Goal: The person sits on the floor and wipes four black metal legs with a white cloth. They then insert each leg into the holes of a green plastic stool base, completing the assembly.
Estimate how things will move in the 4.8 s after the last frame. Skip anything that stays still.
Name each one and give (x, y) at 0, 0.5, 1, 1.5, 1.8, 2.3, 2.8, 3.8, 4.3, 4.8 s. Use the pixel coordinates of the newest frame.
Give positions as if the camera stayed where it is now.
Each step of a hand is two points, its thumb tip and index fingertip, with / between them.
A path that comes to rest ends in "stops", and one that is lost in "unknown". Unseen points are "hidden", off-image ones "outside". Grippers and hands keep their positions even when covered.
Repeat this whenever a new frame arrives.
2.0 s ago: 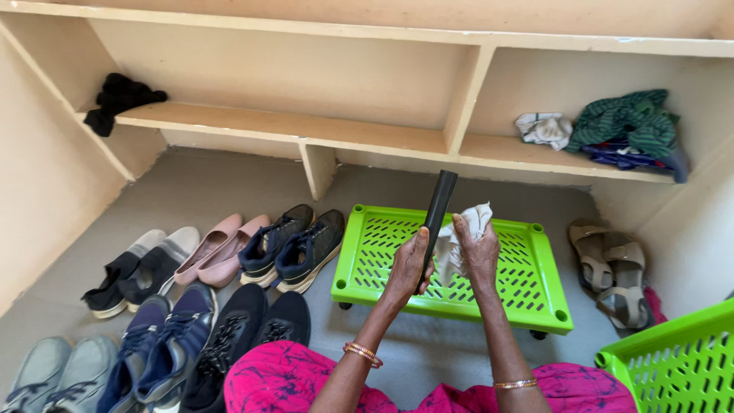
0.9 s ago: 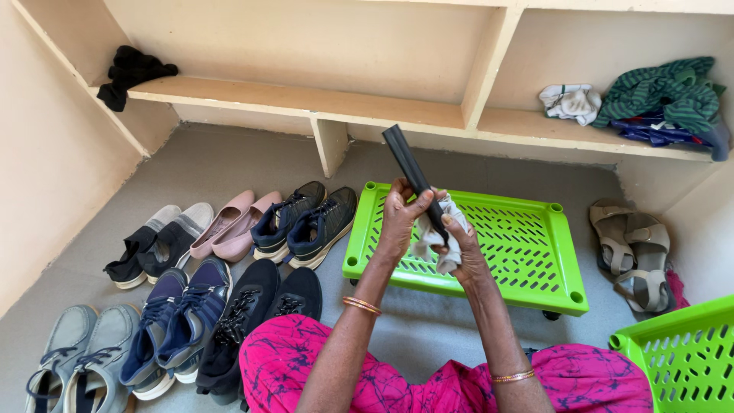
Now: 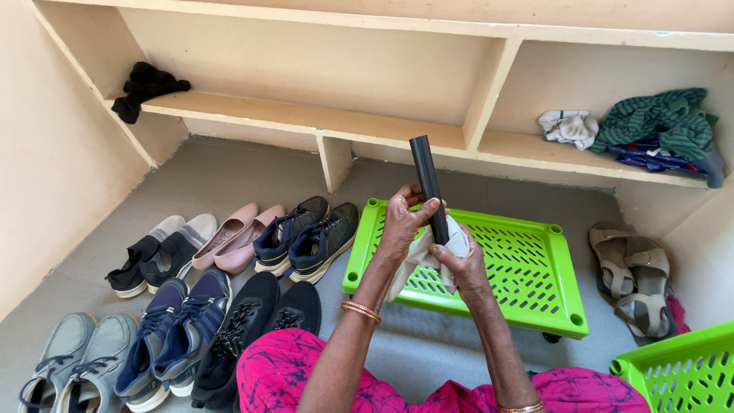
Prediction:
black tube leg: (431, 195) (435, 192) (441, 215) (443, 226) (452, 222) (439, 215) (423, 200) (415, 193) (417, 189) (407, 192)
white cloth: (442, 247) (449, 238) (448, 205) (446, 214) (462, 215) (451, 222) (439, 245) (428, 261) (431, 257) (428, 265)
left hand: (438, 200)/(433, 191) (444, 206)/(434, 198) (432, 230)/(434, 232) (427, 222)/(444, 233) (409, 215)/(407, 217) (454, 155)/(454, 162) (424, 153)/(427, 168) (429, 157)/(421, 187) (439, 168)/(426, 184) (418, 161)/(414, 190)
right hand: (434, 249)/(441, 228) (426, 245)/(444, 228) (443, 215)/(470, 190) (445, 207)/(442, 205) (444, 210)/(447, 200) (437, 221)/(434, 206) (420, 247)/(422, 232) (428, 253)/(422, 236) (424, 252)/(422, 242) (428, 257)/(421, 244)

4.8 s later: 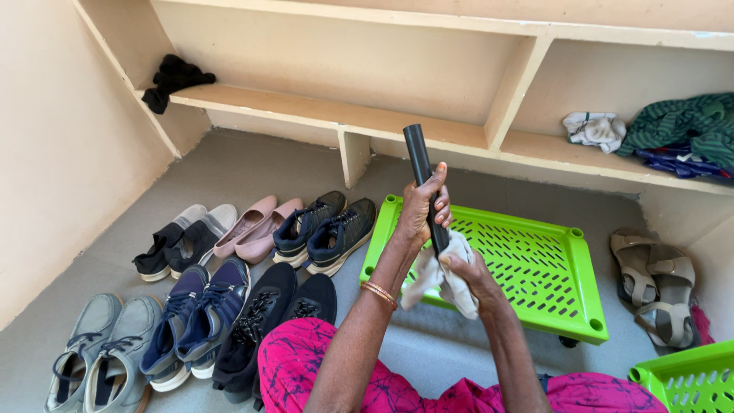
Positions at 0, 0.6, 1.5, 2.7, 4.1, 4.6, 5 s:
black tube leg: (429, 194) (476, 237) (439, 249) (426, 239) (412, 250) (409, 246) (401, 237)
white cloth: (445, 267) (494, 220) (498, 250) (460, 252) (406, 244) (402, 258) (400, 262)
left hand: (442, 164)/(436, 192) (472, 248)/(467, 235) (443, 252)/(439, 250) (433, 231)/(429, 232) (401, 202)/(404, 203) (403, 202)/(407, 206) (395, 196)/(401, 206)
right hand: (446, 259)/(439, 246) (488, 206)/(492, 204) (492, 228)/(488, 225) (449, 247)/(463, 229) (403, 244)/(407, 233) (403, 260)/(410, 242) (401, 266)/(408, 247)

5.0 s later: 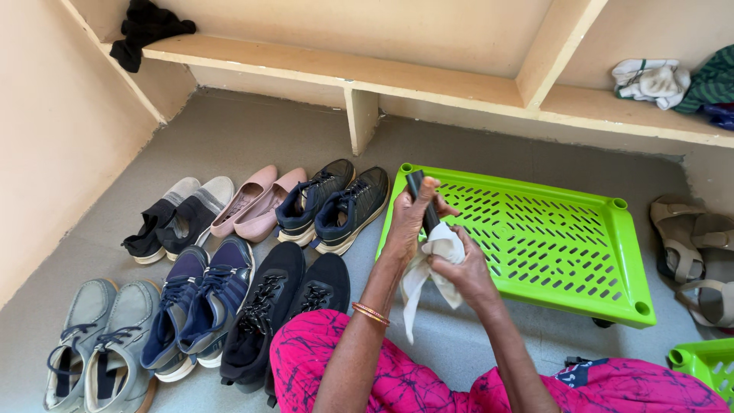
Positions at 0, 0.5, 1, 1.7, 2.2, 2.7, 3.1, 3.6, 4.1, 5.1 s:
black tube leg: (434, 229) (426, 226) (414, 219) (411, 211) (408, 215) (422, 221) (465, 215) (442, 156) (422, 141) (417, 140)
white cloth: (434, 259) (437, 260) (432, 263) (431, 263) (451, 247) (486, 229) stops
left hand: (428, 181)/(433, 191) (431, 178)/(427, 193) (421, 174)/(419, 193) (413, 170)/(413, 196) (381, 173)/(392, 195) (433, 189)/(425, 203) (472, 212)/(462, 207) (425, 218)/(392, 195) (412, 217)/(391, 195) (414, 223)/(393, 196)
right hand: (433, 263)/(438, 239) (428, 269)/(436, 237) (425, 266)/(422, 237) (429, 265)/(427, 242) (472, 233)/(459, 230) (489, 222)/(503, 224) (468, 217)/(467, 201) (454, 150)/(456, 133) (426, 134)/(430, 121) (413, 131)/(427, 121)

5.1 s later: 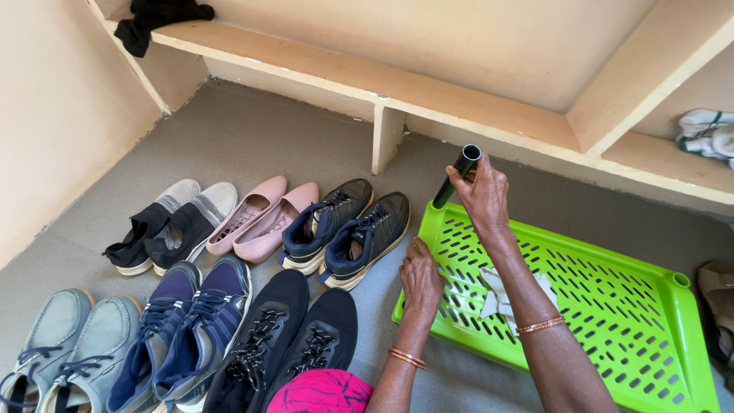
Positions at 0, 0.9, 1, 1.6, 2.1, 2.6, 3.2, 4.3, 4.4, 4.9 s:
left hand: (435, 273)/(414, 238) (444, 235)/(421, 216) (444, 236)/(421, 217) (444, 237)/(422, 218) stops
right hand: (451, 171)/(468, 161) (445, 151)/(450, 164) (450, 148)/(451, 160) (442, 158)/(449, 171) (446, 153)/(446, 165) (442, 163)/(452, 172) (445, 147)/(443, 164) (446, 148)/(446, 166) (446, 148)/(444, 163) (437, 161)/(445, 176)

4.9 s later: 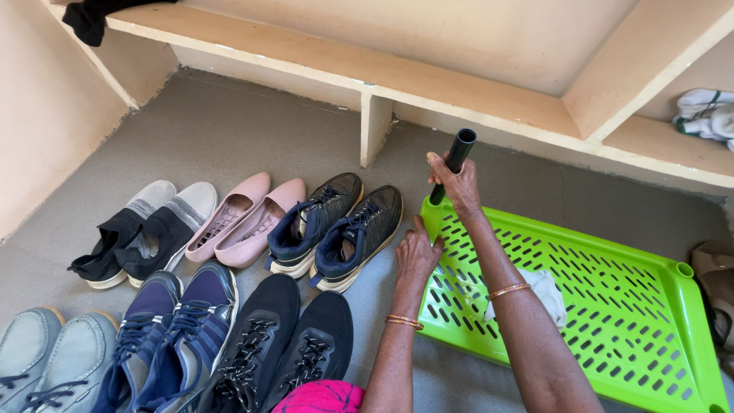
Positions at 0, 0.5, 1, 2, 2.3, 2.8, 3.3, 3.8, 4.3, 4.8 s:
black tube leg: hidden hidden hidden hidden hidden hidden hidden outside outside (525, 374)
left hand: (441, 239)/(418, 221) (439, 238)/(417, 225) (438, 240)/(415, 226) (438, 239)/(411, 226) (452, 245)/(430, 227) outside (657, 377)/(633, 381) (666, 373)/(642, 369) outside (540, 366)/(523, 340)
right hand: (431, 157)/(439, 172) (434, 151)/(433, 165) (433, 148)/(438, 156) (437, 179)/(459, 163) (515, 228)/(516, 215) outside outside outside outside (545, 386)/(542, 364)

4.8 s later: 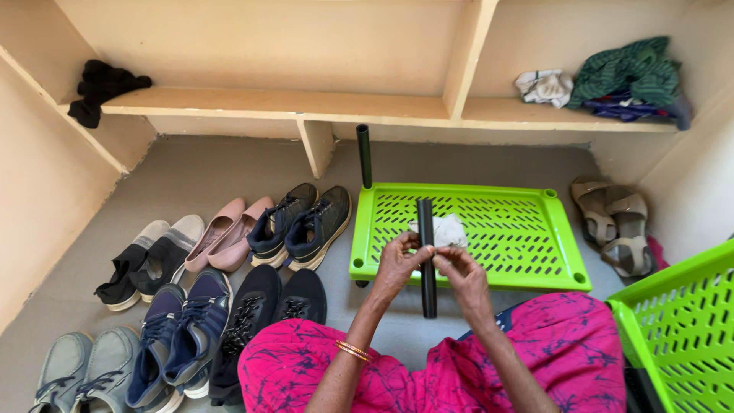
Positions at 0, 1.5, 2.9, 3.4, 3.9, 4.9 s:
white cloth: (443, 232) (430, 234) (429, 214) (439, 229) (481, 187) (407, 214)
black tube leg: (427, 258) (389, 232) (418, 232) (423, 222) (384, 192) (411, 216)
left hand: (430, 247)/(424, 239) (386, 239)/(371, 220) (426, 183)/(421, 186) (396, 207)/(415, 179) (378, 220)/(369, 217) (403, 234)/(402, 231)
right hand: (438, 261)/(439, 252) (421, 240)/(423, 226) (407, 227)/(420, 217) (425, 246)/(430, 220) (472, 192)/(483, 182) (408, 205)/(412, 207)

